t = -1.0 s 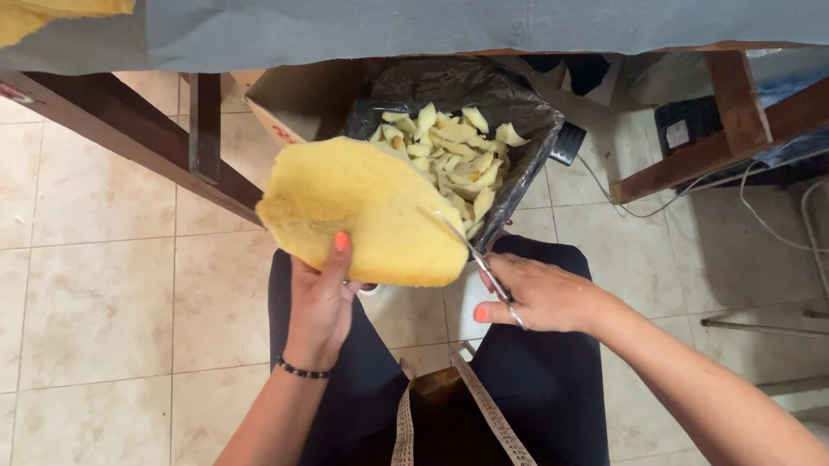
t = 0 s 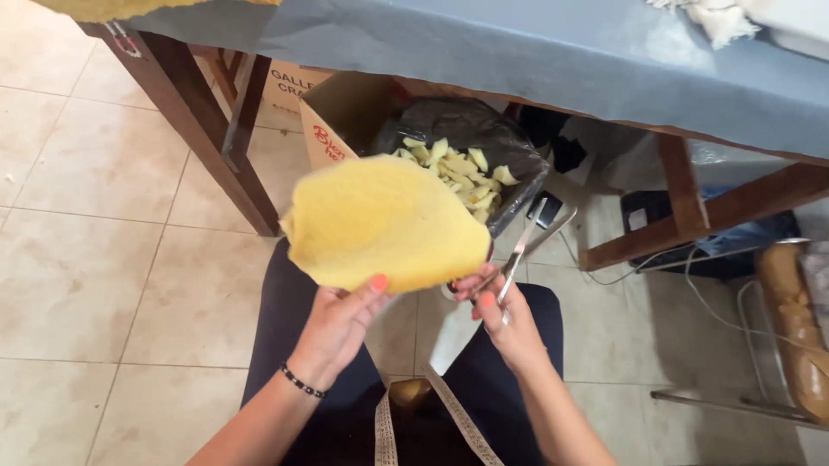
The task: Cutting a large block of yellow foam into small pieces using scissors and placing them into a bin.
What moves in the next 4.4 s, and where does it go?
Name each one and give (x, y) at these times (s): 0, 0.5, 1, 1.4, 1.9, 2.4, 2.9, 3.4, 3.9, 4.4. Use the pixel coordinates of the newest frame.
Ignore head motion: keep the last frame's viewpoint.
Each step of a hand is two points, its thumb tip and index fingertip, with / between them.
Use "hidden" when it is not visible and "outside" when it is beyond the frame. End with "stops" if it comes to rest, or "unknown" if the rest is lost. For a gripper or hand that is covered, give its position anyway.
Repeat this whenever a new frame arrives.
large yellow foam block: (383, 224) (383, 265) (360, 230) (351, 210) (352, 211) (358, 204) (363, 211) (365, 200) (357, 194) (318, 180)
metal scissors: (516, 256) (523, 249) (470, 252) (470, 241) (467, 245) (481, 241) (483, 235) (491, 223) (509, 211) (500, 245)
left hand: (382, 276)/(371, 240) (353, 305)/(326, 248) (342, 268)/(320, 224) (332, 244)/(311, 213) (325, 241)/(326, 208) (337, 225)/(328, 204) (349, 237)/(336, 202) (347, 221)/(336, 198) (339, 212)/(334, 196) (282, 210)/(296, 205)
right hand: (482, 296)/(465, 278) (475, 287)/(482, 272) (445, 292)/(486, 295) (453, 281)/(474, 290) (479, 268)/(462, 294) (474, 272)/(478, 283) (465, 277)/(500, 273) (494, 255)/(507, 273) (505, 254)/(513, 262) (488, 288)/(500, 249)

